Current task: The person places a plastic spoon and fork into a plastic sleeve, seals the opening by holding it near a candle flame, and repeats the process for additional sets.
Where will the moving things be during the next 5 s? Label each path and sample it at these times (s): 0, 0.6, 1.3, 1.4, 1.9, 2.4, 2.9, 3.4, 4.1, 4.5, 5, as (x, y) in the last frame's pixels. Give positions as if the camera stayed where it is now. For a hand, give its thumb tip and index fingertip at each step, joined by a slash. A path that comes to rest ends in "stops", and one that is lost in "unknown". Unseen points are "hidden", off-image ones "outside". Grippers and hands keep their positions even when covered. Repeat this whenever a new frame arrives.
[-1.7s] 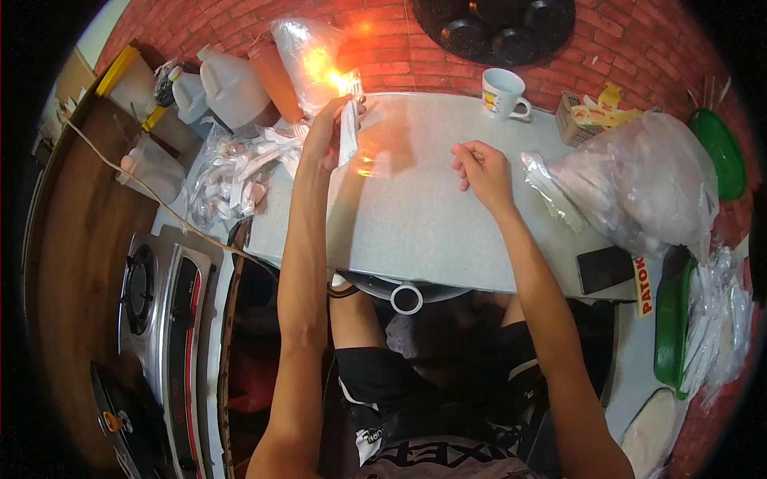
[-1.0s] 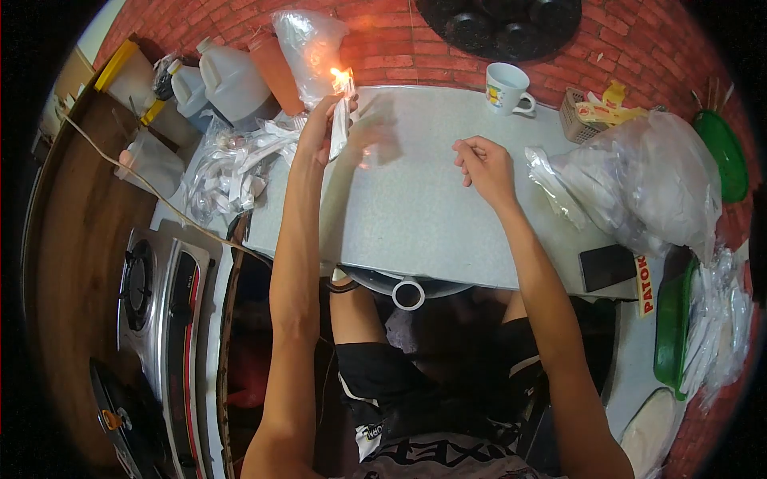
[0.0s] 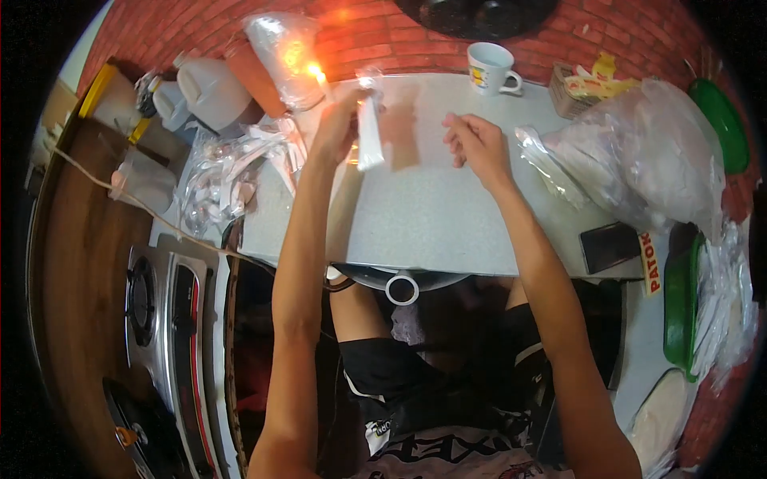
clear sleeve of white plastic cutlery: (369, 126) (408, 181) (402, 190) (400, 189) (267, 193) stops
clear sleeve of white plastic cutlery: (546, 163) (546, 163) (546, 163) (546, 163) (546, 163) (546, 163) (560, 183) (407, 110) (441, 131) (436, 111) (432, 112)
left hand: (365, 89)/(377, 95) (427, 151)/(428, 156) (425, 162)/(429, 162) (424, 161)/(429, 161) (230, 160)/(220, 155) (559, 204)/(572, 189) (560, 195)/(563, 177) (387, 121)/(407, 112) (437, 139)/(439, 116) (431, 129)/(422, 119) (428, 129)/(426, 128)
right hand: (449, 120)/(446, 131) (447, 122)/(441, 128) (443, 125)/(439, 131) (439, 125)/(436, 134) (426, 137)/(432, 144) (470, 102)/(462, 114) (449, 112)/(453, 125) (453, 111)/(442, 118) (456, 107)/(449, 116) (442, 111)/(439, 121) (443, 111)/(440, 124)

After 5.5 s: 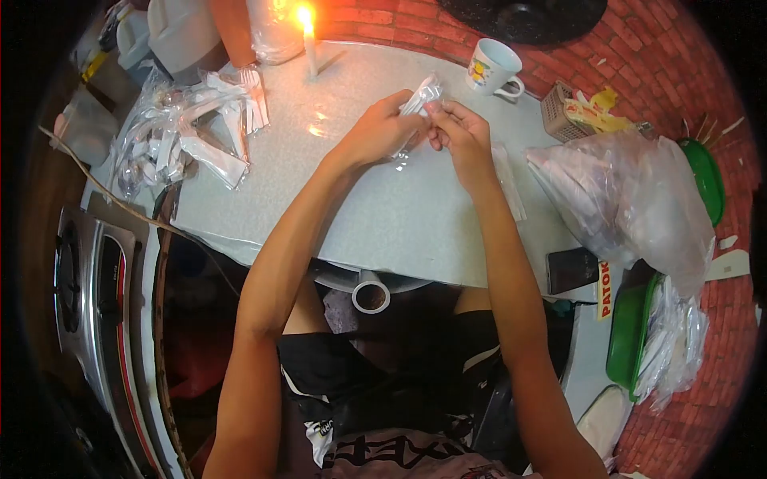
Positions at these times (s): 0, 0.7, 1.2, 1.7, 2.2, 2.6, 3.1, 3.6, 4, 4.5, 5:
clear sleeve of white plastic cutlery: (415, 110) (412, 117) (414, 102) (420, 96) (419, 100) (421, 103) (419, 104) (401, 101) (413, 137) (410, 185) (405, 192)
left hand: (424, 115)/(426, 117) (418, 94)/(413, 105) (426, 110)/(424, 97) (416, 110)/(423, 95) (417, 116)/(427, 113) (423, 118)/(434, 118) (416, 94)/(420, 108) (402, 85)/(407, 103) (442, 128)/(440, 141) (425, 113)/(423, 127) (416, 111)/(415, 109)
right hand: (434, 106)/(425, 114) (436, 106)/(424, 112) (441, 104)/(431, 117) (454, 98)/(443, 115) (450, 103)/(430, 98) (446, 107)/(427, 98) (441, 107)/(422, 106) (491, 93)/(464, 101) (456, 102)/(439, 106) (427, 127)/(420, 134) (427, 126)/(421, 125)

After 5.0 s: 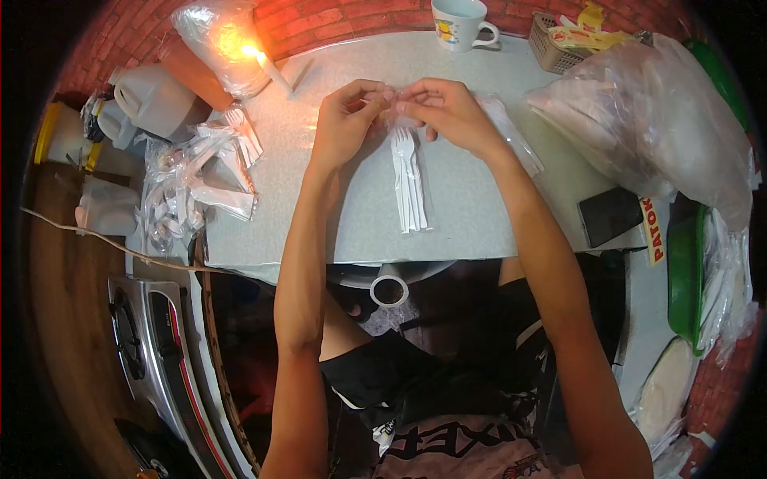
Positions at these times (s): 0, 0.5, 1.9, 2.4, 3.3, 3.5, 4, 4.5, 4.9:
clear sleeve of white plastic cutlery: (409, 176) (407, 174) (405, 172) (406, 173) (403, 172) (403, 171) (405, 164) (405, 157) (399, 162)
left hand: (386, 94)/(388, 92) (385, 93)/(393, 93) (388, 124)/(387, 114) (388, 121)/(389, 116) (378, 115)/(387, 113) (378, 116)/(386, 113) (377, 113)/(386, 109) (383, 95)/(387, 81) (402, 110)/(405, 98)
right hand: (402, 105)/(398, 106) (407, 95)/(403, 95) (405, 111)/(399, 96) (407, 115)/(401, 106) (412, 134)/(398, 134) (413, 137)/(400, 136) (397, 141)/(393, 104) (410, 98)/(403, 99) (405, 93)/(404, 102)

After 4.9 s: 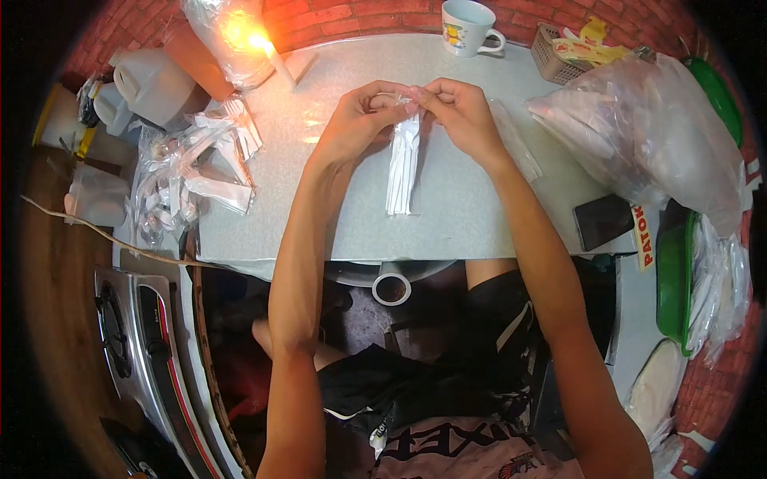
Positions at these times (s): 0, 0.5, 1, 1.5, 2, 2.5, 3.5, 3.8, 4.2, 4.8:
clear sleeve of white plastic cutlery: (404, 160) (403, 154) (401, 139) (354, 110) (284, 89) (273, 82) (257, 98) (270, 79) (385, 96) (393, 114)
left hand: (411, 109)/(413, 98) (397, 87)/(399, 101) (420, 89)/(432, 110) (370, 77)/(381, 90) (284, 55)/(307, 56) (271, 47)/(292, 46) (254, 62)/(273, 61) (269, 41)/(288, 43) (391, 86)/(402, 94) (407, 115)/(409, 128)
right hand: (414, 93)/(412, 102) (414, 87)/(413, 103) (430, 77)/(423, 91) (422, 83)/(415, 99) (420, 85)/(417, 103) (419, 87)/(416, 103) (417, 88)/(416, 104) (416, 90)/(415, 105) (436, 67)/(418, 75) (413, 89)/(404, 92)

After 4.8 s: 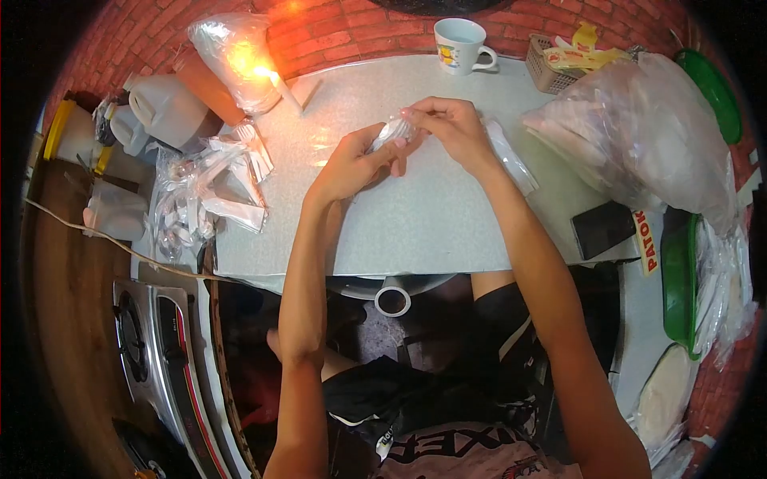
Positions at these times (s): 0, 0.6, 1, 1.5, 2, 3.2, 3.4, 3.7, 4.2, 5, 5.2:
clear sleeve of white plastic cutlery: (388, 139) (393, 147) (317, 180) (236, 223) stops
clear sleeve of white plastic cutlery: (511, 158) (511, 158) (511, 158) (511, 158) (450, 125) (364, 141) (363, 140) (354, 156) (394, 172) (407, 202) (402, 194)
left hand: (403, 138)/(406, 150) (403, 156)/(400, 166) (269, 159)/(257, 138) (405, 144)/(410, 129) (456, 135)/(454, 118) (373, 86)/(371, 113) (361, 78)/(364, 116) (382, 99)/(382, 129) (403, 124)/(405, 138) (395, 148)/(395, 149) (390, 142)/(388, 139)
right hand: (407, 113)/(400, 116) (404, 117)/(400, 120) (405, 116)/(405, 118) (416, 103)/(418, 111) (484, 95)/(470, 90) (382, 132)/(375, 134) (381, 130)/(374, 141) (423, 97)/(418, 112) (450, 74)/(429, 76) (412, 123)/(409, 128) (412, 119)/(408, 122)

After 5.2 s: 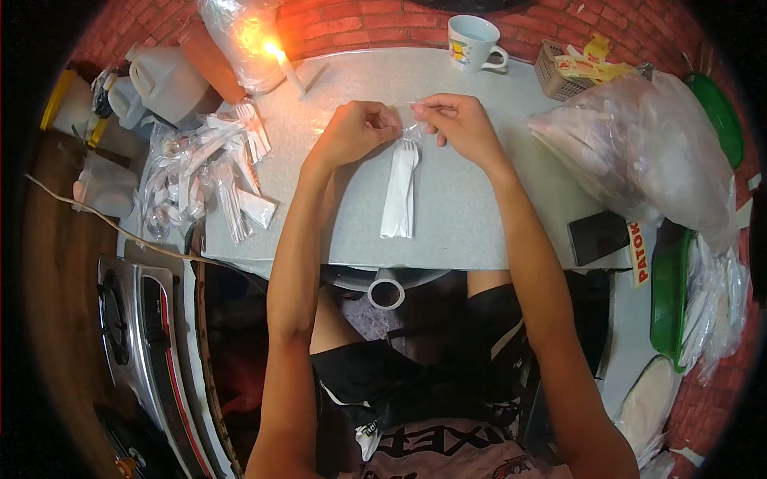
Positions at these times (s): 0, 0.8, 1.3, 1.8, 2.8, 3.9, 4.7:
clear sleeve of white plastic cutlery: (401, 186) (396, 179) (396, 177) (400, 167) (409, 155) (292, 99) (273, 103)
left hand: (394, 132)/(392, 128) (390, 118)/(394, 111) (386, 115)/(390, 110) (395, 106)/(402, 99) (407, 96)/(410, 104) (281, 65)/(310, 55) (259, 70)/(286, 61)
right hand: (418, 111)/(414, 113) (407, 139)/(401, 131) (411, 152)/(405, 144) (423, 108)/(420, 101) (432, 93)/(418, 104) (425, 103)/(420, 111) (422, 106)/(419, 114)

